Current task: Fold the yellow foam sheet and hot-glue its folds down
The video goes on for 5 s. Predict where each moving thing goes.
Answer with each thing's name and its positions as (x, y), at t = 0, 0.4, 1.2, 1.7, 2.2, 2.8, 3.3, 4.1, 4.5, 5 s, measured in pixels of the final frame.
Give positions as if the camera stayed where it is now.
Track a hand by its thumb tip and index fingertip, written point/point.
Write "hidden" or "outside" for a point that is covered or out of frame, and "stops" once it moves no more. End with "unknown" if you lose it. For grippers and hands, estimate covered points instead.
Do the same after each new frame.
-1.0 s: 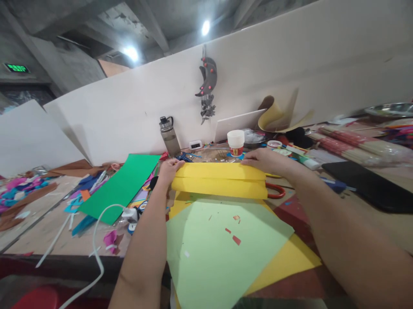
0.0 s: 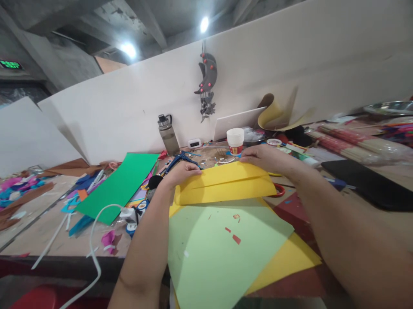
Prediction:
folded yellow foam sheet: (225, 184) (223, 178) (213, 173) (214, 176) (212, 178) (210, 179) (209, 179) (209, 179) (214, 178) (225, 180)
left hand: (202, 173)/(199, 177) (192, 172)/(187, 176) (202, 180)/(205, 181) (209, 185)/(209, 178) (206, 186)/(206, 180) (204, 187)/(204, 181) (203, 187)/(205, 179) (207, 185)/(206, 178) (209, 187)/(209, 179) (225, 190)/(223, 182)
right hand: (239, 159)/(245, 165) (244, 147)/(247, 154) (242, 143)/(241, 144) (242, 148)/(240, 141) (242, 155)/(242, 151) (242, 157)/(245, 154) (239, 150)/(245, 153) (239, 149)/(244, 140) (242, 147)/(248, 139) (251, 141)/(258, 132)

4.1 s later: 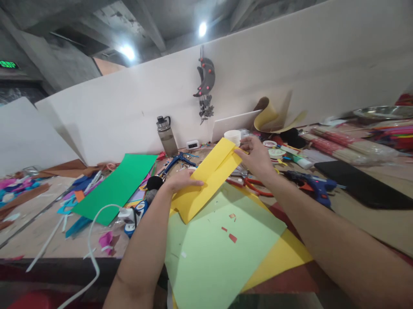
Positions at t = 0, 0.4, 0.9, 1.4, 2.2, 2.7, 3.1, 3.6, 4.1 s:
folded yellow foam sheet: (207, 179) (211, 179) (223, 180) (224, 184) (207, 176) (210, 180) (212, 179) stops
left hand: (205, 186)/(204, 179) (206, 188)/(206, 180) (222, 190)/(221, 183) (224, 192)/(224, 183) (208, 182)/(209, 177) (209, 190)/(213, 177) (211, 180)/(214, 173) (209, 184)/(212, 179) (214, 180)/(217, 180)
right hand: (235, 150)/(240, 142) (238, 148)/(244, 141) (247, 142)/(253, 134) (247, 140)/(253, 133) (223, 173)/(209, 175) (221, 176)/(214, 179) (226, 176)/(213, 182) (222, 177)/(214, 183) (221, 176)/(216, 177)

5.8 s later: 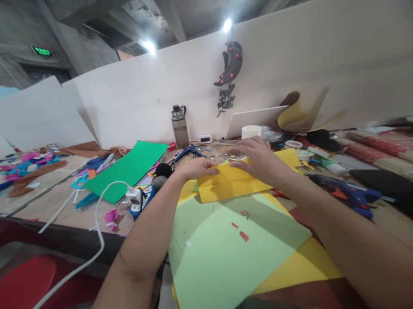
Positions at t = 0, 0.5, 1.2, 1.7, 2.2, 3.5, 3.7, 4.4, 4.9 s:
folded yellow foam sheet: (247, 177) (248, 177) (251, 177) (234, 165) (229, 146) (222, 163) (216, 167) (221, 166) (230, 164)
left hand: (219, 173)/(217, 176) (217, 164)/(210, 169) (216, 156)/(215, 156) (215, 163)/(211, 165) (216, 153)/(213, 152) (209, 173)/(212, 168) (204, 174)/(207, 170) (210, 180)/(212, 177) (218, 173)/(217, 169)
right hand: (228, 163)/(226, 154) (235, 159)/(235, 165) (235, 159)/(235, 163) (232, 154)/(229, 148) (235, 149)/(236, 147) (263, 138)/(257, 131) (257, 145)/(247, 143) (252, 143)/(253, 140) (261, 141)/(265, 130)

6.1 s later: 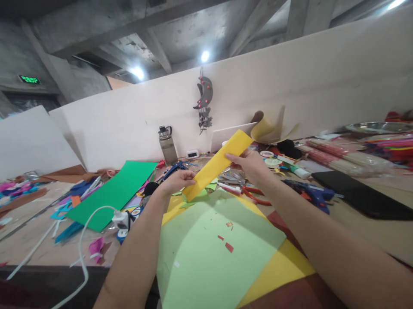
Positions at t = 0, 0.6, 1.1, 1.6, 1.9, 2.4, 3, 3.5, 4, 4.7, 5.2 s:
folded yellow foam sheet: (217, 165) (217, 162) (196, 148) (188, 159) (190, 155) (197, 167) (197, 170) (199, 172) (217, 176) (201, 176) (208, 192)
yellow-handled scissors: (264, 179) (264, 179) (264, 179) (264, 179) (264, 179) (264, 179) (264, 179) (264, 179) (264, 179) (264, 179) (254, 172)
left hand: (199, 184)/(199, 182) (200, 181)/(203, 175) (199, 168)/(199, 168) (195, 160)/(194, 159) (185, 153)/(197, 155) (197, 168)/(195, 161) (195, 171)/(193, 165) (204, 172)/(205, 171) (207, 177)/(204, 156) (186, 170)/(188, 174) (188, 179)/(195, 182)
right hand: (224, 155)/(226, 153) (226, 155)/(228, 157) (217, 159)/(225, 143) (203, 175)/(204, 174) (206, 173)/(205, 178) (209, 168)/(207, 168) (208, 172)/(214, 166) (226, 178)/(219, 169) (237, 169)/(226, 164) (241, 160)/(238, 157) (248, 186)/(242, 175)

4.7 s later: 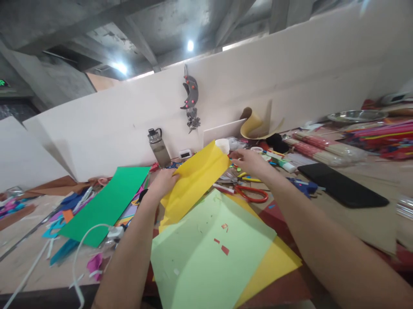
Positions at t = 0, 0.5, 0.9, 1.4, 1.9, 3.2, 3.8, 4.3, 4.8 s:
folded yellow foam sheet: (195, 180) (202, 199) (216, 226) (221, 222) (211, 217) (205, 223) (204, 221) (201, 217) (204, 208)
blue hot glue gun: (306, 187) (306, 187) (306, 187) (306, 187) (296, 185) (301, 171) (303, 169) (256, 135) (232, 148)
flat yellow sheet: (272, 264) (272, 264) (272, 264) (272, 264) (272, 264) (272, 264) (272, 264) (272, 264) (264, 250)
yellow-handled scissors: (250, 179) (243, 173) (237, 169) (232, 165) (238, 166) stops
left hand: (179, 176)/(182, 180) (182, 188)/(188, 189) (182, 200)/(188, 200) (194, 202)/(197, 205) (190, 201)/(192, 202) (191, 210)/(190, 203) (232, 222)/(233, 200) (255, 258)/(252, 216) (249, 243)/(250, 210)
right hand: (232, 161)/(229, 158) (241, 185)/(234, 175) unknown

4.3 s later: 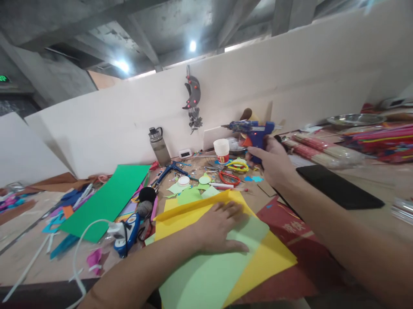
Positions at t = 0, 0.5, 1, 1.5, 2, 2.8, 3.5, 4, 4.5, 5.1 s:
folded yellow foam sheet: (200, 215) (203, 206) (205, 205) (208, 206) (210, 206) (207, 210) (207, 213) (209, 214) stops
blue hot glue gun: (256, 136) (232, 148) (228, 155) (230, 156) (230, 158) (235, 167) (240, 194) (238, 194) (241, 192) (244, 193)
light green sheet: (210, 262) (206, 245) (205, 245) (207, 247) stops
flat yellow sheet: (270, 259) (261, 247) (258, 245) (260, 248) stops
left hand: (252, 255)/(249, 215) (246, 241)/(248, 209) (242, 237)/(248, 210) (210, 201)/(209, 190) (200, 195)/(200, 198) (199, 200)/(199, 200) (199, 200)/(196, 202) (205, 202)/(206, 200) (205, 203)/(206, 197) (203, 201)/(205, 203)
right hand: (246, 148)/(253, 141) (226, 158)/(230, 151) (225, 165)/(228, 158) (228, 166)/(229, 159) (225, 165)/(227, 162) (230, 175)/(231, 172) (246, 202)/(247, 204) (249, 201)/(252, 206) (248, 201)/(250, 204) (252, 201)/(253, 204)

